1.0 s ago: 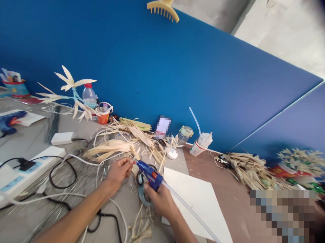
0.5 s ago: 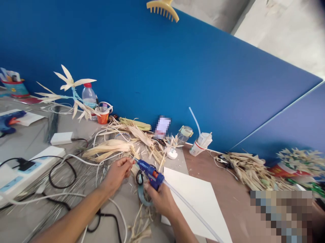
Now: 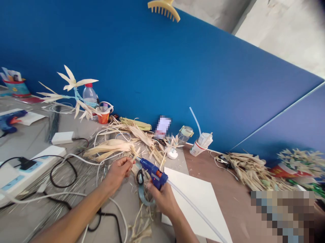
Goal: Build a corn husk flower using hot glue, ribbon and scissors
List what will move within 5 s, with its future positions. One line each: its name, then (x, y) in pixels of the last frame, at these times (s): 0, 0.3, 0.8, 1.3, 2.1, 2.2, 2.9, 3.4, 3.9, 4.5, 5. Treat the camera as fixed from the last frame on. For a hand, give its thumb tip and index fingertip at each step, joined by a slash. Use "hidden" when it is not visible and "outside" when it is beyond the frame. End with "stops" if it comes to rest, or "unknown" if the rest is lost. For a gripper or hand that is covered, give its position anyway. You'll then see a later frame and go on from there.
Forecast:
blue hot glue gun: (154, 173) (168, 166) (177, 179) (176, 182) (176, 187) stops
small corn husk flower on wire: (135, 156) (136, 156) (137, 157) (138, 160) (142, 164) (142, 164) (141, 164) (141, 166) (141, 167) (141, 169) (142, 171)
left hand: (135, 161)/(134, 164) (135, 161)/(133, 165) (135, 162)/(135, 166) (137, 164)/(136, 168) (140, 168)/(139, 174) (140, 168)/(138, 173) (139, 166)/(137, 172) (140, 169)/(138, 174) (140, 169)/(137, 175) (141, 170)/(137, 176) (141, 172)/(138, 176)
right hand: (148, 183)/(147, 180) (163, 172)/(158, 171) (179, 174)/(171, 187) unknown

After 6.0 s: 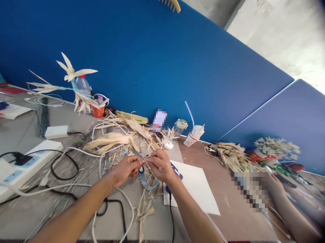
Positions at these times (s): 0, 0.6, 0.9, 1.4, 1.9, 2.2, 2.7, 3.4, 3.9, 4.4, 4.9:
right hand: (149, 162)/(144, 161) (148, 157)/(146, 161) (146, 155)/(146, 160) (146, 157)/(148, 160) (148, 157)/(149, 161) (146, 158)/(147, 162) (149, 156)/(150, 160) (152, 155)/(149, 154) (150, 158)/(145, 156) (149, 158)/(146, 161) (148, 157)/(148, 163)

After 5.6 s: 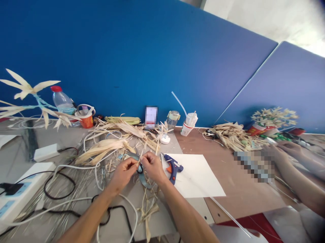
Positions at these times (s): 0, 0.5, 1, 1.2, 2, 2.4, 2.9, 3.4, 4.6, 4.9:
small corn husk flower on wire: (141, 156) (140, 157) (138, 154) (138, 154) (140, 155) (134, 150) (129, 149) (125, 146) (117, 145) (117, 144)
left hand: (139, 164)/(139, 168) (139, 162)/(137, 168) (138, 161)/(135, 167) (139, 161)/(138, 165) (138, 161)/(137, 166) (134, 158)/(133, 160) (130, 155)/(131, 158) (126, 153)/(127, 154) (120, 152)/(120, 152) (120, 152)/(121, 152)
right hand: (143, 157)/(143, 162) (142, 158)/(142, 162) (145, 152)/(141, 160) (141, 156)/(139, 159) (140, 160)/(139, 161) (148, 154)/(150, 154) (149, 152)/(153, 155) (149, 153)/(149, 156) (129, 167)/(129, 166) (130, 165)/(128, 164)

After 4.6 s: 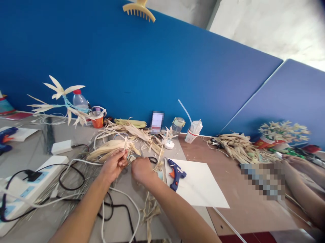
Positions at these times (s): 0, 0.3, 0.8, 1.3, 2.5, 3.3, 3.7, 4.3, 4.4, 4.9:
small corn husk flower on wire: (125, 145) (126, 144) (128, 145) (129, 146) (131, 146) (127, 145) (129, 146) (136, 150) (140, 151) (139, 151)
short wide corn husk piece: (132, 159) (132, 159) (132, 159) (132, 159) (132, 159) (133, 159) (143, 149) (145, 157) stops
long corn husk leaf: hidden hidden (150, 144) (150, 143) (150, 137) (151, 142) stops
left hand: (127, 151)/(128, 152) (128, 151)/(128, 152) (129, 151)/(130, 152) (130, 152)/(130, 154) (132, 153)/(132, 155) (130, 152)/(130, 153) (133, 155)/(131, 154) (139, 157)/(139, 158) (141, 160)/(141, 159) (142, 161)/(138, 162)
right hand: (134, 168)/(134, 167) (135, 166)/(133, 164) (158, 144)/(155, 143) (154, 143)/(151, 143) (154, 141)/(154, 142) (136, 162)/(137, 159) (145, 150)/(146, 152) (143, 158)/(146, 161) (144, 159)/(147, 162) (146, 159)/(149, 162)

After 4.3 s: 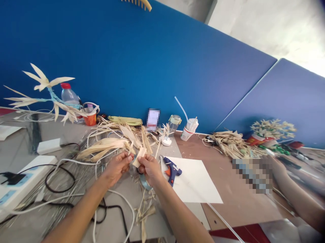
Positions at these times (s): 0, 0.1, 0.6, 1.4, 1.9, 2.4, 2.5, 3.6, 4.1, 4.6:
small corn husk flower on wire: (131, 148) (135, 149) (134, 150) (135, 150) (124, 148) (127, 148) (127, 148) hidden hidden hidden
black-handled scissors: (140, 169) (140, 169) (140, 169) (140, 169) (140, 169) (142, 161) (142, 161) (149, 152) (143, 159) (134, 166)
short wide corn husk piece: (140, 157) (142, 156) (147, 154) (146, 157) (135, 150) (138, 152) (138, 151) (131, 147) (128, 146) (127, 145)
light blue ribbon: (146, 185) (146, 185) (146, 185) (146, 185) (146, 185) (146, 185) (146, 185) (145, 187) (142, 188) (141, 190)
left hand: (134, 156)/(134, 157) (136, 159)/(136, 158) (137, 160)/(133, 161) (137, 160)/(134, 161) (130, 154)/(125, 155) (131, 155)/(128, 156) (131, 155)/(128, 156) (127, 152)/(120, 154) stops
right hand: (139, 157)/(142, 160) (139, 158)/(143, 161) (141, 158)/(144, 161) (140, 160)/(142, 162) (146, 159)/(144, 159) (139, 167)/(144, 159) (139, 167)/(143, 158) (150, 160)/(142, 155) (140, 166)/(139, 159) (130, 175)/(132, 169)

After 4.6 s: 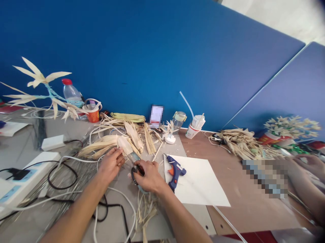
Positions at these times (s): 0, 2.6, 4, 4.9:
short wide corn husk piece: (125, 145) (127, 146) (126, 146) (131, 148)
left hand: (126, 149)/(120, 152) (129, 151)/(122, 152) (128, 149)/(122, 152) (131, 151)/(126, 153)
right hand: (131, 174)/(133, 167) (130, 172)/(128, 170) (130, 172)/(129, 174) (131, 170)/(130, 167)

